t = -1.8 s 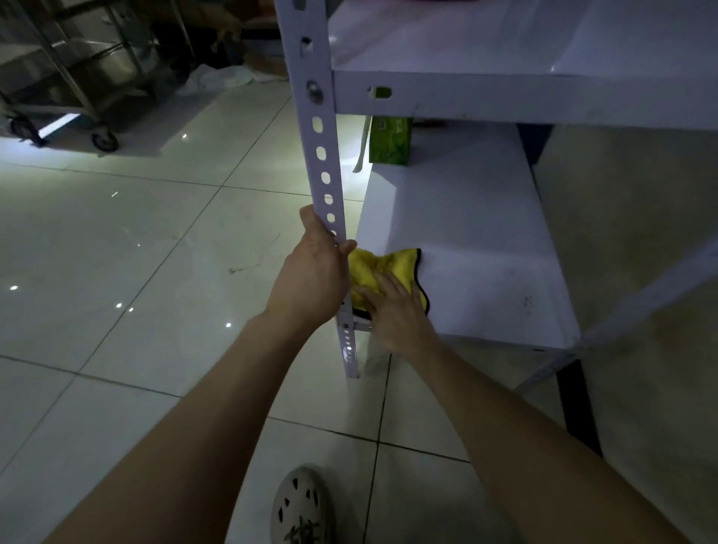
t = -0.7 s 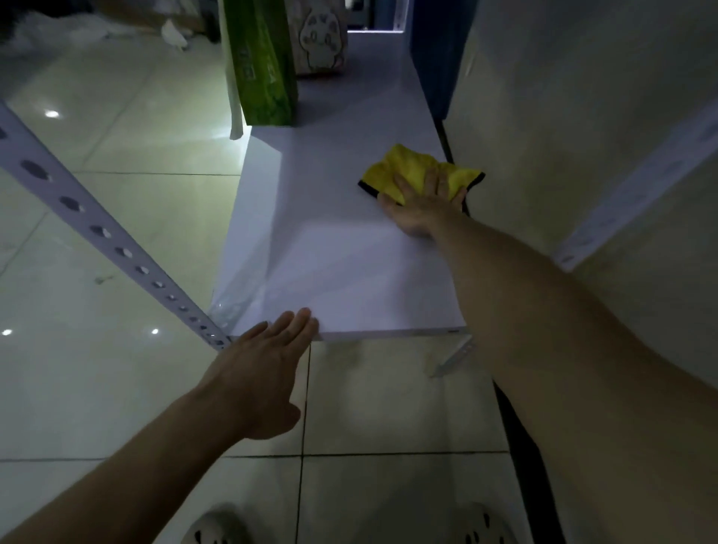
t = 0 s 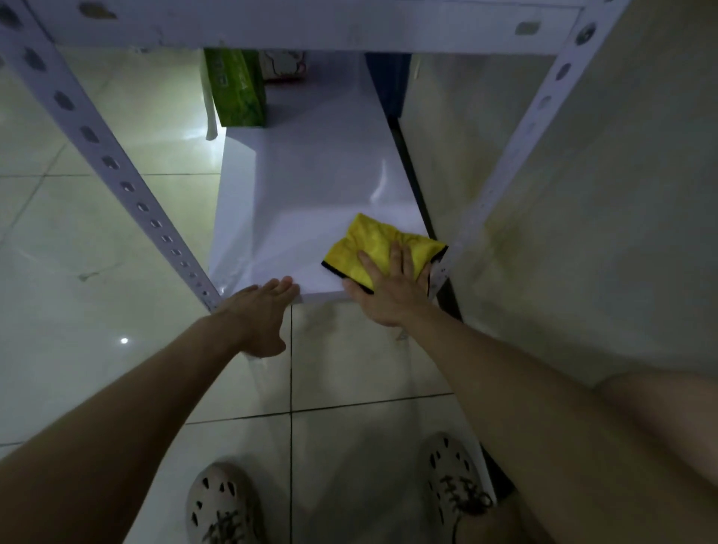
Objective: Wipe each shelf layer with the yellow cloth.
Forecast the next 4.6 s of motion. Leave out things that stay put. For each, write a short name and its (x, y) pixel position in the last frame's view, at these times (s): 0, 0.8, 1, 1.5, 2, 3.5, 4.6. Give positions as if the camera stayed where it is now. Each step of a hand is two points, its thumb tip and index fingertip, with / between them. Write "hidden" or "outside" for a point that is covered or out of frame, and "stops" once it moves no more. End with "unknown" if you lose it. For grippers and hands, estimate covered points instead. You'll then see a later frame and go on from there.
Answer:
yellow cloth: (384, 254) (378, 255) (364, 248) (260, 251) (394, 245) (400, 233) (305, 247)
left hand: (285, 342)/(298, 275) (277, 338)/(298, 286) (238, 354)/(250, 322) (187, 251)/(157, 225) (185, 235)/(160, 228) (285, 273)/(279, 248) (249, 291)/(247, 276)
right hand: (346, 278)/(365, 249) (342, 285)/(358, 256) (320, 271)/(338, 245) (240, 275)/(224, 261) (384, 262)/(383, 245) (383, 248)/(388, 227) (330, 261)/(315, 236)

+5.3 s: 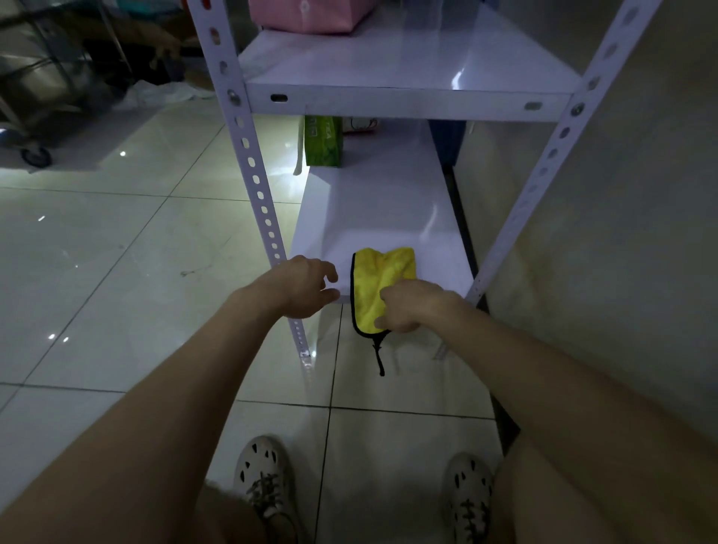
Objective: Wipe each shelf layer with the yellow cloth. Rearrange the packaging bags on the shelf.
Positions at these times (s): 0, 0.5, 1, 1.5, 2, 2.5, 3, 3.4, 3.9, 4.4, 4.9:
left hand: (337, 290)/(332, 278) (326, 351)/(318, 320) (159, 429)/(144, 377) (188, 422)/(181, 376) (156, 455)/(158, 420) unknown
right hand: (375, 316)/(389, 300) (340, 364)/(342, 303) (244, 447)/(250, 347) (214, 456)/(206, 377) (231, 425)/(239, 381) outside unknown

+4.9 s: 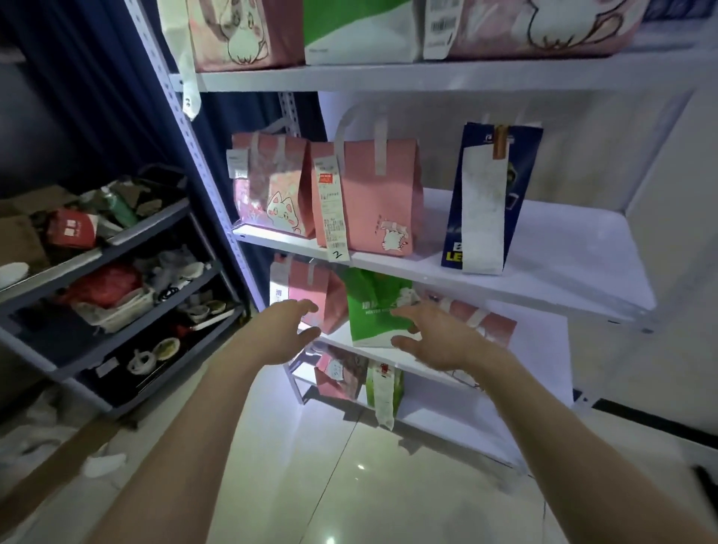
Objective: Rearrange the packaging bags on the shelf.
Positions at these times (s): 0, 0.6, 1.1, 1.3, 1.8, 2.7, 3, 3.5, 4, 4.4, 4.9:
green pizza bag marked 14: (361, 30) (361, 30) (361, 30) (361, 30) (361, 30) outside outside outside (512, 247) (598, 249) (595, 211)
left hand: (316, 326)/(316, 305) (317, 263)/(330, 247) (353, 205)/(366, 185) (375, 174)/(387, 153) (430, 51)/(439, 20) outside outside/(307, 5) (224, 35)/(217, 31) (416, 258)/(412, 264) (496, 296)/(504, 278) (508, 258)/(515, 246)
right hand: (394, 338)/(393, 310) (374, 282)/(390, 259) (412, 225)/(432, 203) (437, 192)/(459, 163) (599, 26)/(624, 17) (402, 10)/(423, 2) (404, 6)/(406, 5) (366, 58)/(379, 57) (560, 337)/(570, 300) (658, 357)/(659, 323) (643, 313)/(639, 283)

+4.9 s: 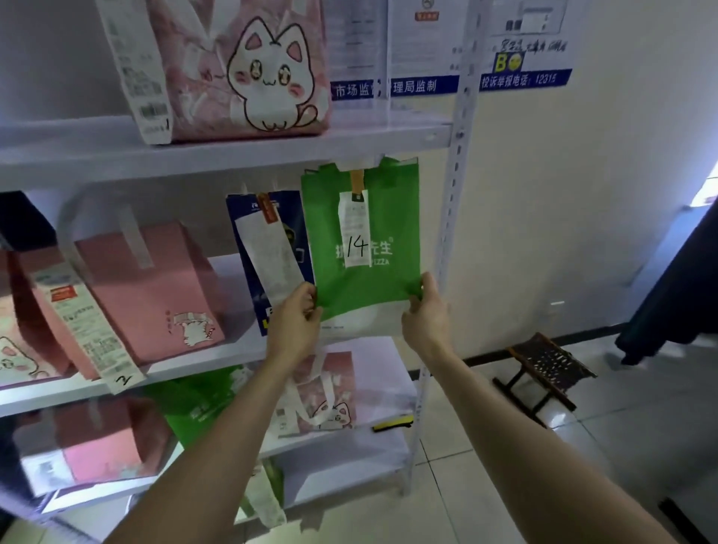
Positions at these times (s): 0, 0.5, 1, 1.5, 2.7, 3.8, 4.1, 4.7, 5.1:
green pizza bag marked 14: (363, 249) (332, 262) (347, 262) stops
pink cat bag marked 1: (224, 62) (224, 62) (224, 62) (241, 25) outside stops
pink cat bag marked 3: outside outside outside outside outside outside outside (320, 18) (350, 29)
left hand: (319, 310)/(320, 298) (297, 325)/(298, 314) (279, 312)/(275, 296) (175, 108)/(122, 60) outside outside outside (187, 134)/(178, 25) (262, 93)/(263, 18)
right hand: (424, 315)/(413, 294) (394, 309)/(385, 295) (400, 262)/(400, 247) (284, 94)/(334, 37) outside outside outside (381, 107)/outside (428, 82)/outside

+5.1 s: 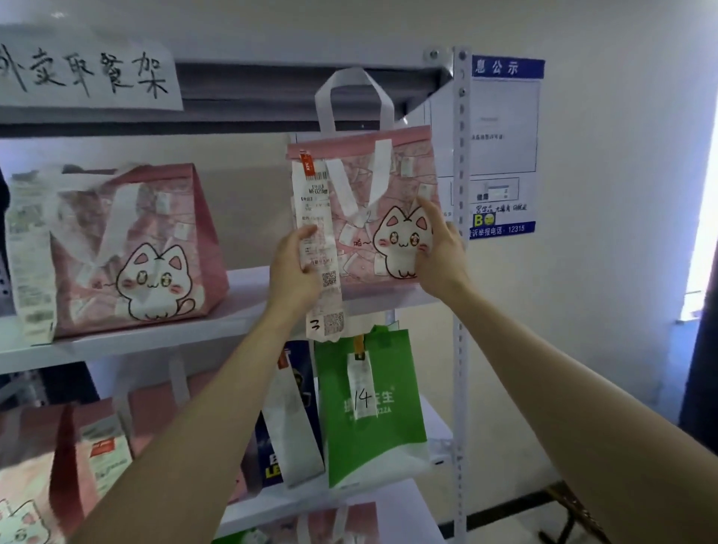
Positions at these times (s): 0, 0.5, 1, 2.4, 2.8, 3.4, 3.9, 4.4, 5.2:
pink cat bag marked 3: (366, 213) (366, 224) (394, 228) stops
plain pink bag marked 2: (157, 432) (157, 432) (157, 432) (157, 432) (169, 448) (145, 499) (86, 446) (119, 242) (139, 245)
left hand: (309, 270)/(314, 226) (325, 280)/(330, 245) (128, 280)/(126, 261) outside (85, 529)/(93, 498) outside/(62, 540) outside (43, 313)/(32, 250) (100, 317)/(85, 268)
right hand: (432, 258)/(420, 198) (431, 263)/(428, 222) (248, 282)/(253, 253) (43, 350)/(50, 315) (211, 462)/(230, 414) (222, 536)/(227, 446) (199, 481)/(172, 419) (216, 281)/(188, 226) (217, 299)/(206, 245)

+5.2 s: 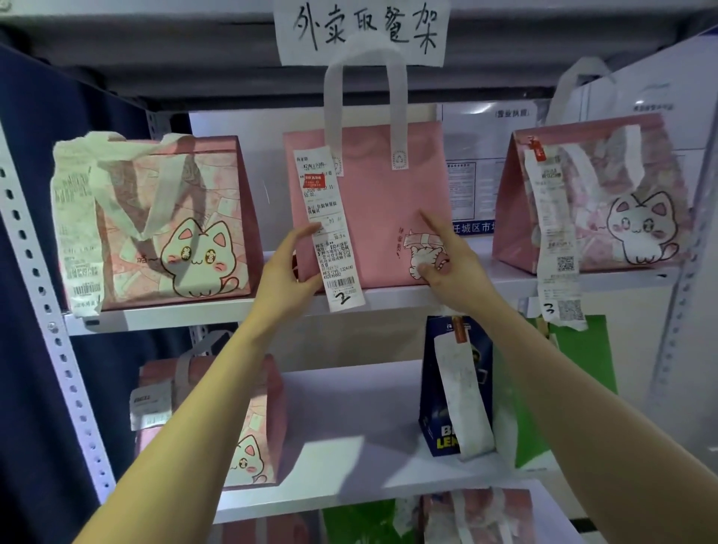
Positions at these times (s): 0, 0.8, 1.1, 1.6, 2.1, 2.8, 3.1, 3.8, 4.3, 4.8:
plain pink bag marked 2: (369, 206) (373, 228) stops
dark blue paper bag: (458, 386) (458, 386) (458, 386) (458, 386) (458, 386) (458, 386) (458, 386) (392, 397) (318, 405) (310, 405)
left hand: (327, 274)/(318, 227) (330, 497)/(324, 439) outside outside outside/(174, 512) (388, 464)/(384, 445) (448, 407)/(419, 394) (368, 404)/(366, 408) (253, 397)/(254, 394) (193, 386)/(213, 363)
right hand: (421, 266)/(423, 210) (443, 489)/(439, 436) outside outside/(307, 542) outside/(271, 504) (459, 507)/(459, 470) (510, 463)/(503, 432) (429, 445)/(437, 410) (331, 432)/(358, 402) (300, 412)/(314, 387)

